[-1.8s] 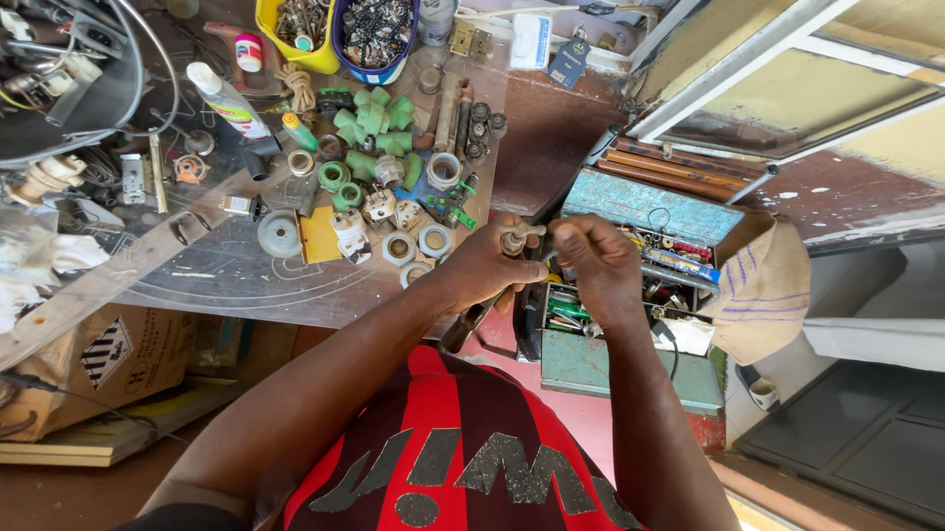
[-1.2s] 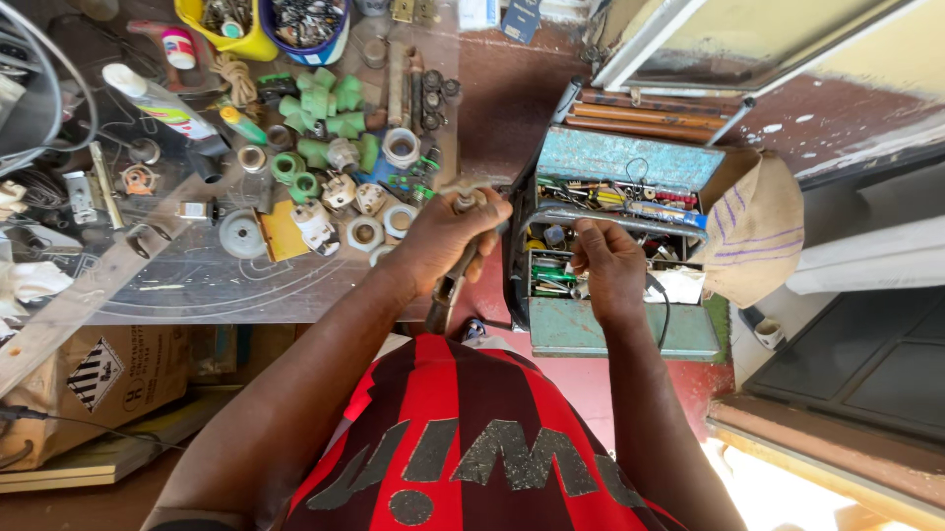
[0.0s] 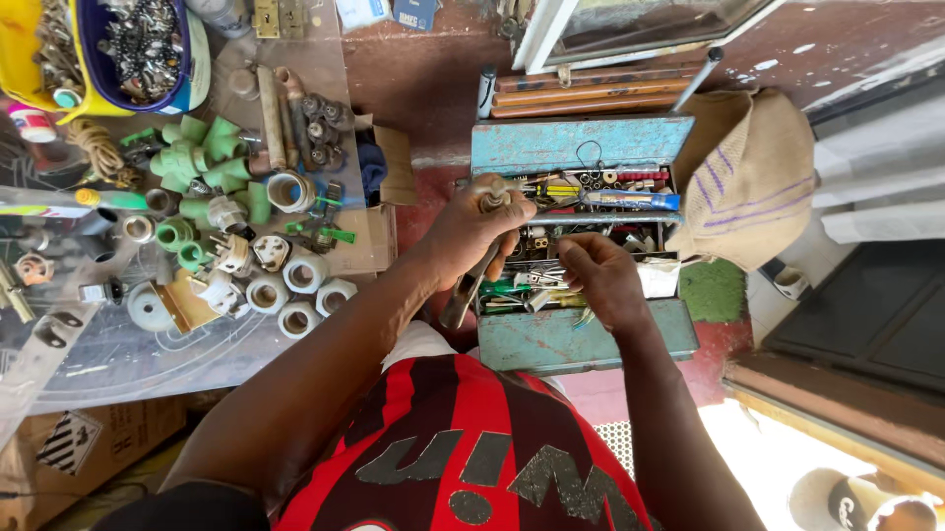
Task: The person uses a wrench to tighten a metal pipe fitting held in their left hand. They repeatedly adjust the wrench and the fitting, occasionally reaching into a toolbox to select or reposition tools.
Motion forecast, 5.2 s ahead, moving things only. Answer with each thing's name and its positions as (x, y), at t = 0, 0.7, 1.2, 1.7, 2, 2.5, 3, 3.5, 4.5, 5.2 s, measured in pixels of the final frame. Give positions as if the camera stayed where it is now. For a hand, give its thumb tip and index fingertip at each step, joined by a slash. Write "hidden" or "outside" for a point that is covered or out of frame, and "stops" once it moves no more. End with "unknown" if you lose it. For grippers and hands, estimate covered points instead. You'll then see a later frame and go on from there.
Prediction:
metal tap fitting bunched with a dark gripping wrench: (487, 229) (553, 211) (579, 233) (697, 232) (747, 274) (779, 333) (759, 328) (740, 328) (859, 320) (814, 263)
small open-ended steel spanner: hidden hidden hidden hidden hidden hidden (719, 305) (687, 309) outside outside
left hand: (528, 207)/(526, 211) (580, 170)/(569, 172) (593, 185)/(580, 192) (704, 199)/(692, 206) (747, 243)/(734, 254) (764, 312)/(755, 316) (746, 321)/(740, 325) (735, 316)/(727, 321) (846, 297)/(826, 305) (813, 232)/(791, 238)
right hand: (566, 244)/(559, 246) (607, 218)/(597, 221) (642, 208)/(631, 211) (742, 226)/(729, 230) (760, 268)/(750, 271) (723, 305)/(721, 302) (697, 312)/(697, 311) (674, 316)/(671, 311) (806, 288)/(793, 296) (776, 198)/(772, 210)

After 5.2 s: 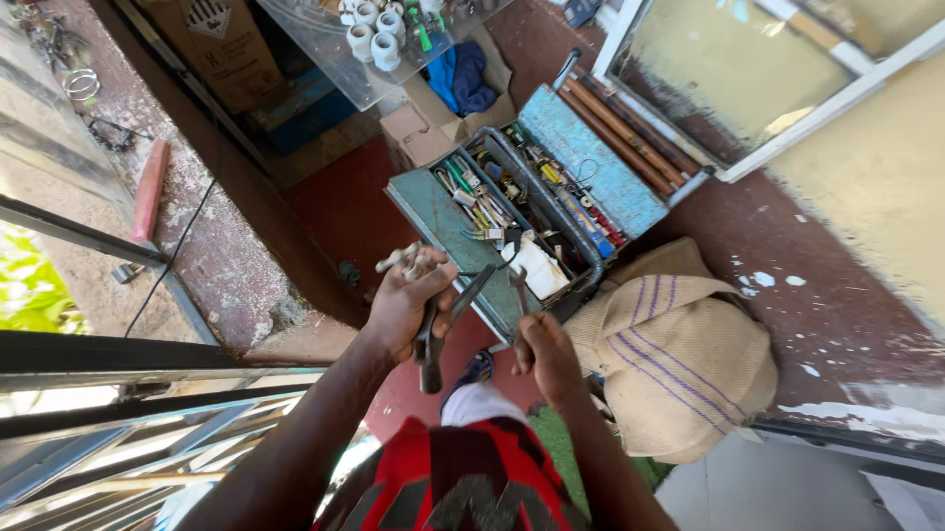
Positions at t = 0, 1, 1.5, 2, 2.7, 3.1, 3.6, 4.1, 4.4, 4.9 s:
metal tap fitting bunched with a dark gripping wrench: (422, 289) (436, 191) (437, 164) (439, 150) (443, 157) (444, 168) (448, 156) (443, 152) (447, 156) (451, 164)
small open-ended steel spanner: (523, 301) (456, 169) (427, 147) (437, 131) (436, 135) (446, 139) (461, 134) (457, 128) (461, 131) (464, 123)
left hand: (445, 266)/(440, 263) (467, 198)/(463, 181) (472, 164)/(468, 148) (473, 142)/(465, 133) (471, 171)/(472, 154) (464, 192)/(474, 176) (474, 164)/(473, 149) (472, 164)/(472, 147) (465, 177)/(475, 156) (470, 182)/(478, 160)
right hand: (527, 323)/(519, 336) (495, 216)/(492, 230) (491, 192)/(479, 220) (482, 194)/(488, 230) (484, 191)/(482, 191) (504, 187)/(504, 194) (523, 182)/(515, 190) (516, 182)/(513, 184) (523, 184)/(519, 186) (526, 174)/(520, 173)

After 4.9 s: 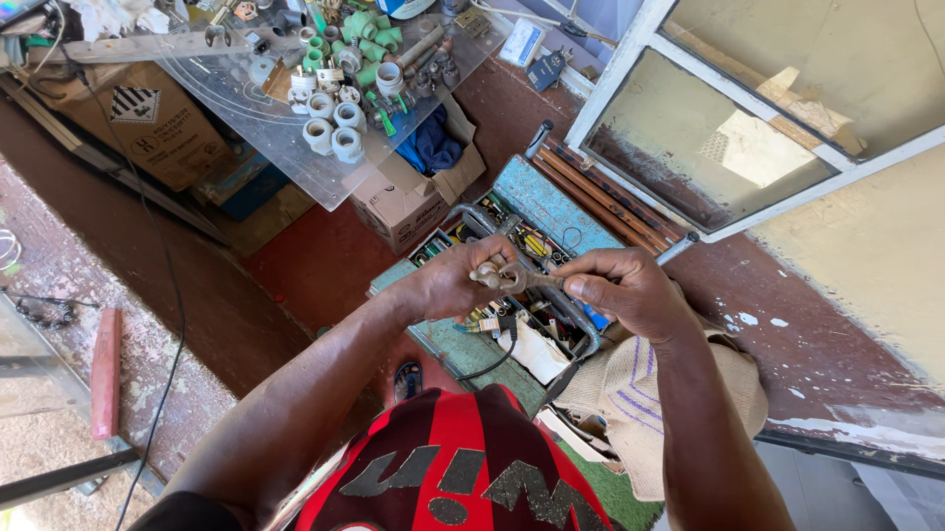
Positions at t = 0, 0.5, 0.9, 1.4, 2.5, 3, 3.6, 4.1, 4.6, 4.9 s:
metal tap fitting bunched with a dark gripping wrench: (486, 277) (479, 266) (487, 275) (439, 256) (418, 277) (420, 290) (394, 261) (393, 260) (404, 266) (404, 264)
left hand: (510, 296)/(514, 270) (512, 277)/(509, 257) (515, 295)/(515, 271) (477, 251)/(467, 238) (444, 269)/(434, 257) (446, 281)/(436, 269) (419, 250)/(410, 239) (417, 252)/(408, 241) (429, 256)/(419, 247) (428, 252)/(417, 246)
right hand: (572, 285)/(559, 279) (566, 286)/(558, 280) (567, 283)/(560, 276) (559, 275)/(545, 269) (520, 356)/(521, 353) (522, 347)/(523, 343) (473, 327)/(472, 313) (477, 315)/(480, 315) (463, 306)/(458, 300) (468, 307)/(462, 296)

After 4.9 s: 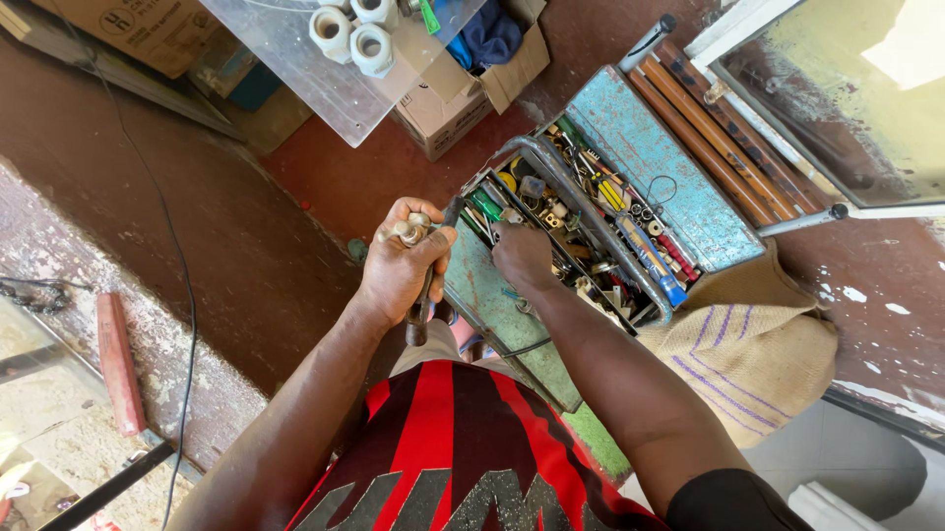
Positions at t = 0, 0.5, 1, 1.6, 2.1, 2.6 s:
silver L-shaped socket wrench: hidden hidden hidden (493, 225) (564, 237) (518, 284)
left hand: (450, 231)/(435, 220) (454, 233)/(437, 222) (457, 234)/(443, 224) (463, 238)/(450, 227) (464, 240)/(449, 225) (474, 247)/(457, 230)
right hand: (503, 244)/(496, 228) (507, 238)/(506, 235) (516, 235)/(502, 232) (497, 218)/(501, 213) (585, 190)/(566, 191) (518, 313)/(507, 271)

